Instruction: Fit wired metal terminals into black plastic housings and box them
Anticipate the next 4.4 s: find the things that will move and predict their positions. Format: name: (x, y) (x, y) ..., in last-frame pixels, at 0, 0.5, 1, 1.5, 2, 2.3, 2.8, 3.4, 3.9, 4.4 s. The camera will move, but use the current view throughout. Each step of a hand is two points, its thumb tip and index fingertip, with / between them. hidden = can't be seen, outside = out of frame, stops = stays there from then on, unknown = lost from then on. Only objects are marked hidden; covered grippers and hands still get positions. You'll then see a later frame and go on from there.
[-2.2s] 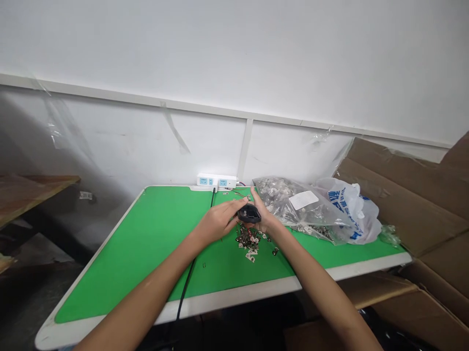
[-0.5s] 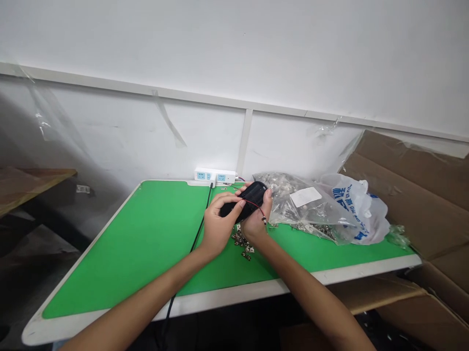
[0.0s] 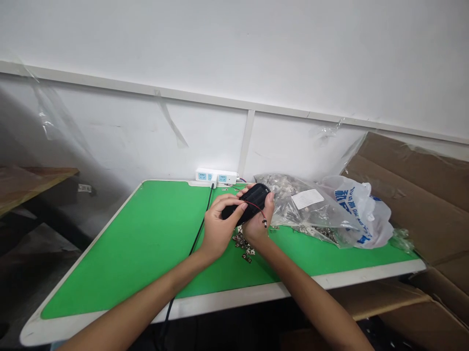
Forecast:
black plastic housing: (248, 203) (249, 205) (248, 206) (249, 209) (250, 214) (250, 215) (252, 213) (210, 185) (216, 194) (215, 191)
left hand: (244, 204)/(243, 204) (245, 205)/(243, 207) (244, 206)/(242, 208) (249, 213)/(244, 205) (249, 218)/(245, 208) (242, 219)/(247, 211) (241, 221)/(249, 210) (213, 180)/(211, 177) (212, 187)/(215, 183) (210, 188)/(210, 186)
right hand: (273, 192)/(250, 191) (272, 196)/(249, 194) (269, 196)/(249, 194) (268, 191)/(251, 201) (267, 200)/(250, 203) (261, 231)/(250, 188) (253, 228)/(249, 186) (243, 209)/(244, 208) (248, 222)/(245, 225) (242, 226)/(241, 222)

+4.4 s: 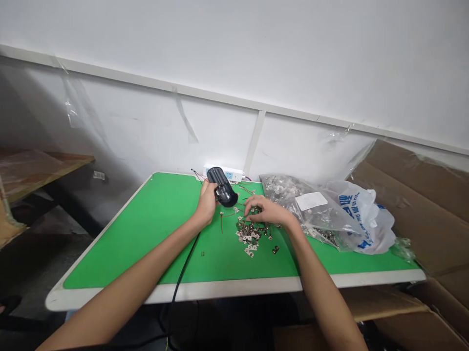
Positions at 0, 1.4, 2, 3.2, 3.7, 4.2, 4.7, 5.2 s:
black plastic housing: (222, 186) (227, 188) (229, 190) (242, 174) (240, 174) (240, 174) (247, 178) (253, 192)
left hand: (218, 183)/(217, 181) (229, 197)/(244, 193) (230, 199)/(245, 197) (237, 200)/(237, 197) (238, 200)/(238, 196) (240, 197)/(239, 195) (244, 197)/(245, 192) (251, 214)/(251, 206)
right hand: (246, 222)/(245, 218) (235, 207)/(245, 198) (234, 211)/(243, 201) (237, 194)/(240, 191) (236, 195)/(239, 192) (236, 194)/(239, 192) (244, 201)/(247, 193) (249, 185)/(249, 184)

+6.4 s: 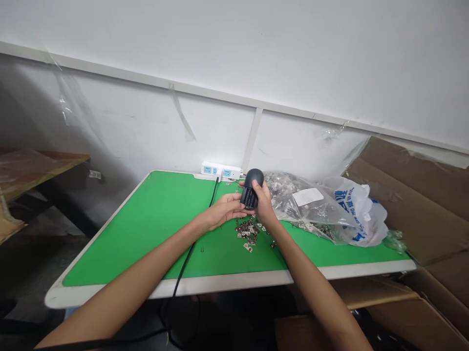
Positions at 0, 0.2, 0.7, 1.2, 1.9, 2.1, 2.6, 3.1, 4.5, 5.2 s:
black plastic housing: (251, 188) (249, 190) (218, 166) (230, 176) (221, 176) (224, 180) (224, 180) (223, 179) (231, 187) (236, 194)
left hand: (249, 207)/(252, 203) (252, 209)/(251, 203) (231, 184)/(224, 178) (236, 184)/(225, 181) (214, 171)/(231, 182) (218, 173)/(237, 184) (220, 174)/(235, 183) (218, 173)/(233, 182) (227, 181)/(235, 196) (232, 189)/(243, 196)
right hand: (253, 180)/(251, 178) (252, 181)/(247, 179) (254, 194)/(252, 192) (250, 202)/(247, 205) (243, 206)/(243, 207) (243, 205)/(243, 207) (239, 204)/(240, 201) (242, 200)/(241, 203) (249, 190)/(252, 191) (236, 191)/(241, 190)

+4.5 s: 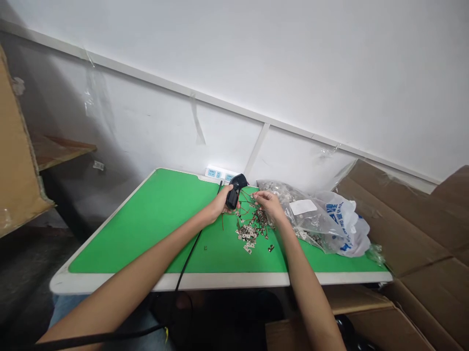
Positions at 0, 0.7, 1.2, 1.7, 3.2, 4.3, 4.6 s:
black plastic housing: (236, 191) (240, 198) (242, 195) stops
metal terminal with thin wire: (251, 197) (247, 193) (247, 193) (262, 203) (246, 203) (262, 199) (263, 204)
left hand: (233, 185)/(239, 200) (237, 193)/(246, 200) (240, 188)/(248, 200) (244, 198)/(244, 192) (242, 206)/(241, 185) (244, 206)/(249, 180) (243, 207)/(249, 185)
right hand: (252, 195)/(254, 196) (243, 195)/(245, 194) (244, 193)/(247, 193) (249, 194)/(249, 192) (249, 190)/(246, 193) (247, 195)/(246, 194) (247, 194)/(248, 193)

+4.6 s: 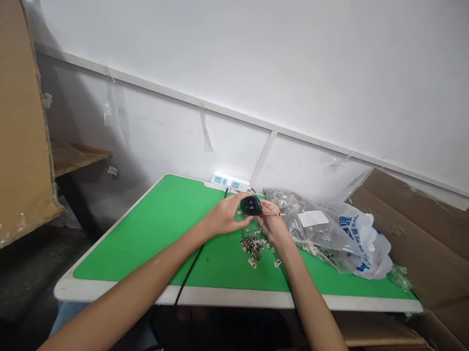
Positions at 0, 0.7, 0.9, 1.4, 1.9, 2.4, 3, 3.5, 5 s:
metal terminal with thin wire: (270, 214) (268, 216) (267, 217) (263, 222) (257, 207) (262, 220) (264, 224) (262, 224) hidden

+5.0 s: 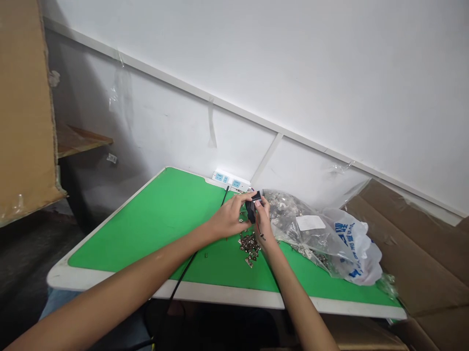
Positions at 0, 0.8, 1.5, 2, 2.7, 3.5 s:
black plastic housing: (253, 206) (252, 204) (261, 213) (257, 217) (261, 216) (251, 195)
left hand: (250, 221)/(254, 201) (250, 218)/(252, 198) (259, 228)/(260, 212) (255, 227)/(261, 216) (260, 226)/(265, 213) (254, 200)/(246, 192)
right hand: (257, 201)/(258, 196) (264, 195)/(249, 198) (270, 197)/(261, 199) (270, 197)/(261, 200) (263, 199)/(259, 204) (264, 195)/(250, 204)

